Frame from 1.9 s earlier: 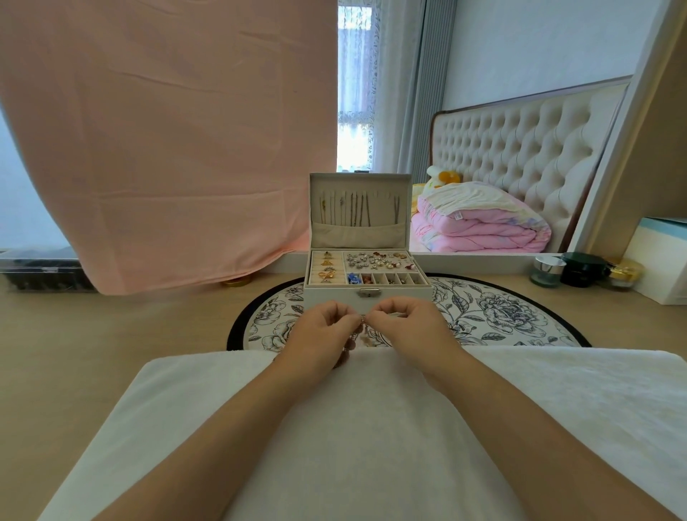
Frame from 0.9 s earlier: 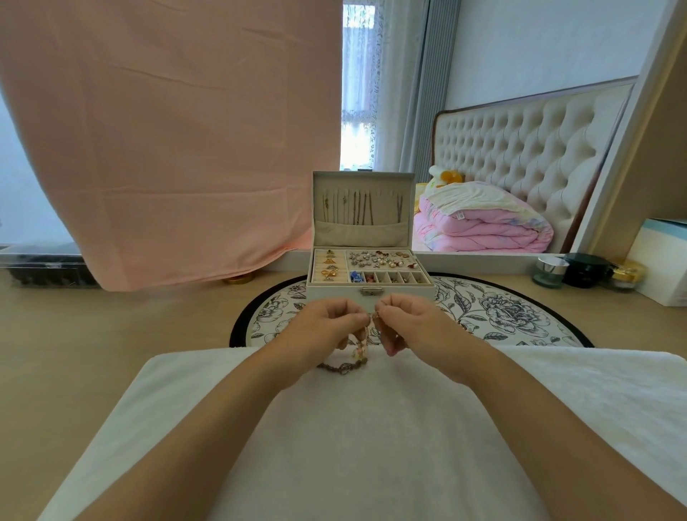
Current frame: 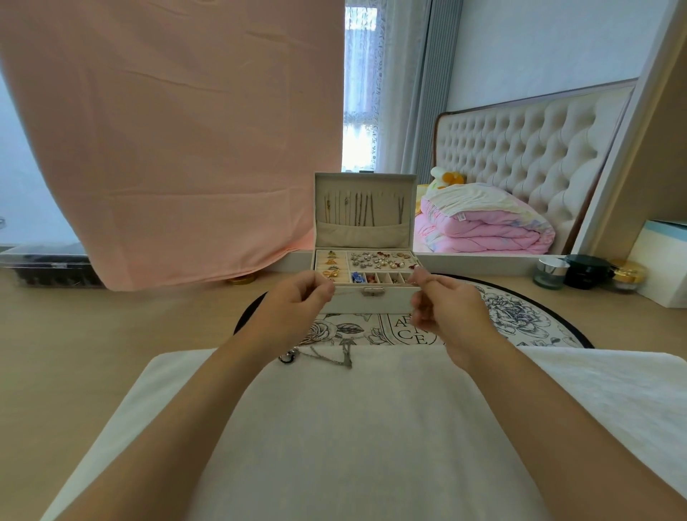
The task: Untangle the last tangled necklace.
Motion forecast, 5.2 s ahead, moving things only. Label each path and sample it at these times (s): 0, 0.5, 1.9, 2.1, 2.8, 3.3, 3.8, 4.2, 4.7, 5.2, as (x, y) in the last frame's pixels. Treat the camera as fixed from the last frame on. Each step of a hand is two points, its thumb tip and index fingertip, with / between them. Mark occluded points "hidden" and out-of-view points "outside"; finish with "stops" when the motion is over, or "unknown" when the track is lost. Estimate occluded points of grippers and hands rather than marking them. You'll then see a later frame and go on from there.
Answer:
thin gold necklace with small pendant: (370, 286) (371, 286) (362, 350) (363, 344) (368, 323) (370, 320) (371, 320) (375, 328) (371, 342) (373, 363)
silver necklace with dark ring pendant: (317, 354) (319, 353) (374, 354) (356, 365) (410, 359) (430, 370) (407, 362) (389, 356) (414, 359) (381, 365)
left hand: (332, 282)/(331, 304) (347, 311)/(345, 296) (333, 345)/(325, 356) (335, 347)/(325, 349) (362, 326)/(367, 326) (364, 325)/(369, 321) (371, 328)/(371, 322) (377, 322)/(375, 320) (376, 312)/(385, 313) (384, 334)/(386, 358)
right hand: (415, 271)/(406, 284) (389, 281)/(390, 293) (390, 339)/(419, 344) (397, 352)/(381, 344) (375, 322)/(372, 329) (375, 327)/(376, 322) (372, 320)/(370, 320) (374, 319)/(371, 330) (386, 303)/(384, 324) (388, 351)/(400, 362)

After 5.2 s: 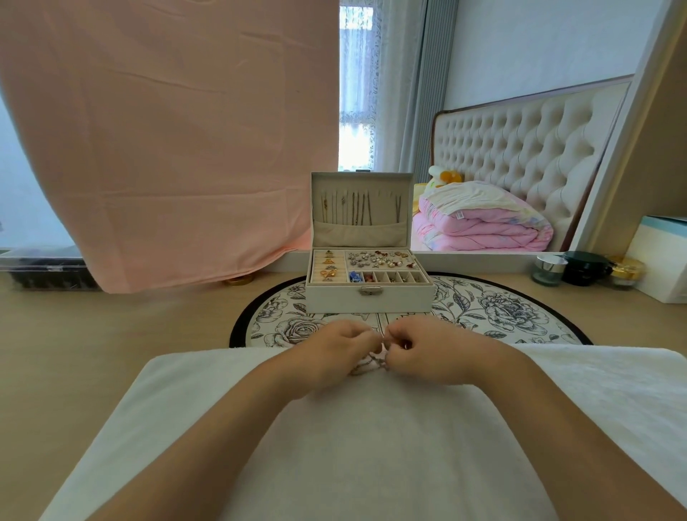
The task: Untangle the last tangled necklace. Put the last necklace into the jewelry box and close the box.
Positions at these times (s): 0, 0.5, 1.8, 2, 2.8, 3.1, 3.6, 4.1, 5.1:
thin gold necklace with small pendant: (370, 362) (379, 328) (391, 365) (387, 331) (354, 304) (346, 322) (355, 336) (352, 343) (329, 338)
silver necklace with dark ring pendant: (379, 364) (420, 370) (428, 370) (433, 357) (424, 342) (402, 351) stops
left hand: (381, 333)/(383, 357) (372, 313)/(377, 328) (380, 362)/(383, 364) (360, 322)/(364, 333) (292, 294)/(299, 300) (340, 303)/(348, 308) (351, 314)/(355, 318) (354, 312)/(360, 312) (295, 285)/(275, 292)
right hand: (385, 350)/(398, 361) (410, 298)/(427, 315) (427, 355)/(428, 353) (451, 300)/(444, 305) (421, 307)/(420, 313) (377, 324)/(364, 308) (355, 318)/(356, 325) (351, 330)/(347, 315) (392, 277)/(380, 282)

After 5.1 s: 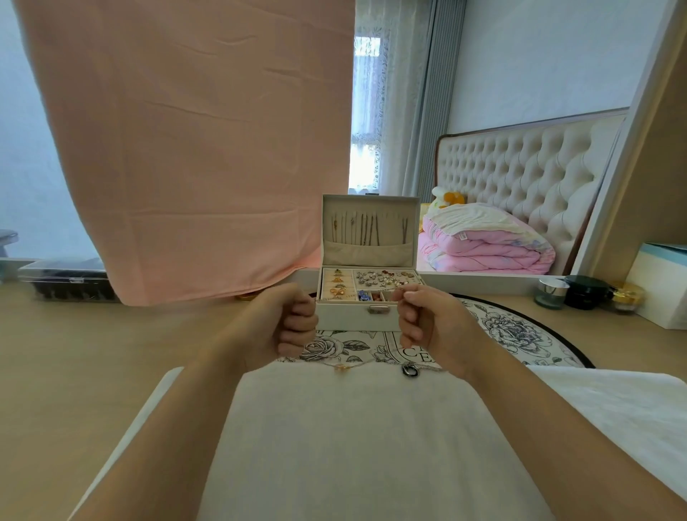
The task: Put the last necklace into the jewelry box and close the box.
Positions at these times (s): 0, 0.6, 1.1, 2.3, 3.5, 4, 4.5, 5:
thin gold necklace with small pendant: (341, 354) (395, 297) (388, 238) (392, 248) (383, 229) stops
left hand: (310, 303)/(292, 309) (369, 250)/(375, 230) (390, 206)/(395, 203) (377, 213)/(371, 227) (371, 250)/(372, 245) (372, 252)/(374, 240) (387, 271)/(391, 271) (419, 369)/(410, 358)
right hand: (401, 298)/(390, 301) (380, 259)/(372, 263) (385, 202)/(379, 207) (388, 214)/(393, 226) (382, 218)/(385, 225) (385, 250)/(374, 246) (394, 272)/(386, 270) (415, 367)/(415, 361)

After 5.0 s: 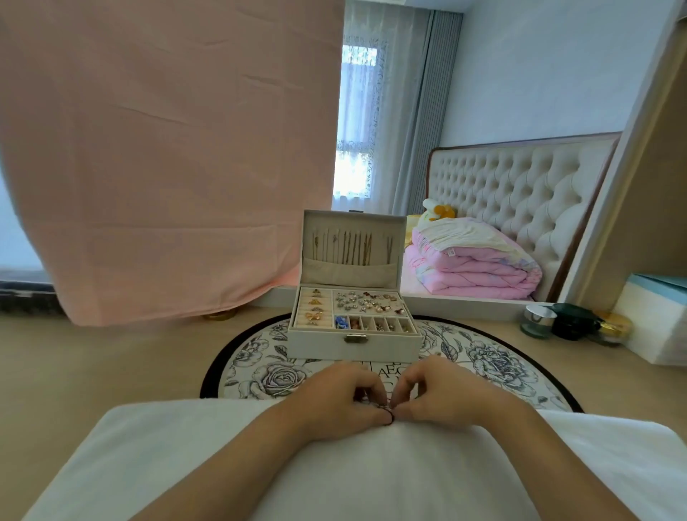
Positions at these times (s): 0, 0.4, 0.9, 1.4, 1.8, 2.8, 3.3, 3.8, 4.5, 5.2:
silver necklace with dark ring pendant: (386, 415) (385, 407) (373, 368) (359, 385) (322, 368) (313, 324) (381, 323) (375, 269) (386, 269) (385, 276)
left hand: (395, 414)/(386, 400) (380, 409)/(376, 402) (363, 340)/(357, 355) (366, 356)/(338, 365) (300, 271)/(295, 290) (263, 250)/(264, 258) (368, 243)/(373, 230) (391, 200)/(396, 208) (372, 225)/(369, 233) (376, 246)/(374, 259)
right hand: (391, 411)/(391, 404) (400, 389)/(401, 396) (401, 353)/(402, 366) (386, 344)/(382, 347) (405, 344)/(403, 349) (372, 310)/(377, 326) (367, 248)/(366, 256) (390, 210)/(379, 200) (386, 224)/(390, 232) (384, 248)/(390, 257)

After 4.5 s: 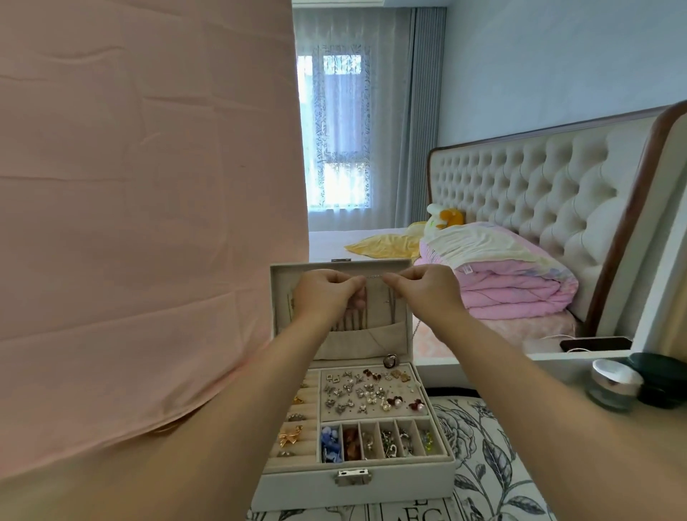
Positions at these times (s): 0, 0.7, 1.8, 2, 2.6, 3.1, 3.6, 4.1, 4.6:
silver necklace with dark ring pendant: (390, 338) (390, 345) (383, 316) (375, 315) (376, 310) (378, 304) (378, 311) hidden hidden
cream jewelry box with hinged lid: (348, 384) (348, 384) (348, 384) (348, 384) (348, 384) (348, 384) (345, 385) (343, 410) (345, 461)
left hand: (364, 278)/(361, 289) (374, 304)/(372, 324) (363, 338)/(361, 328) (361, 340)/(361, 330) (361, 340)/(364, 326) (360, 343)/(364, 325) (292, 265)/(302, 235) (306, 305)/(311, 279) (315, 475)/(321, 404)
right hand: (383, 274)/(390, 285) (385, 304)/(394, 318) (376, 292)/(376, 291) (375, 323)/(368, 307) (375, 308)/(370, 304) (376, 344)/(368, 334) (376, 283)/(369, 245) (383, 307)/(375, 281) (369, 465)/(371, 392)

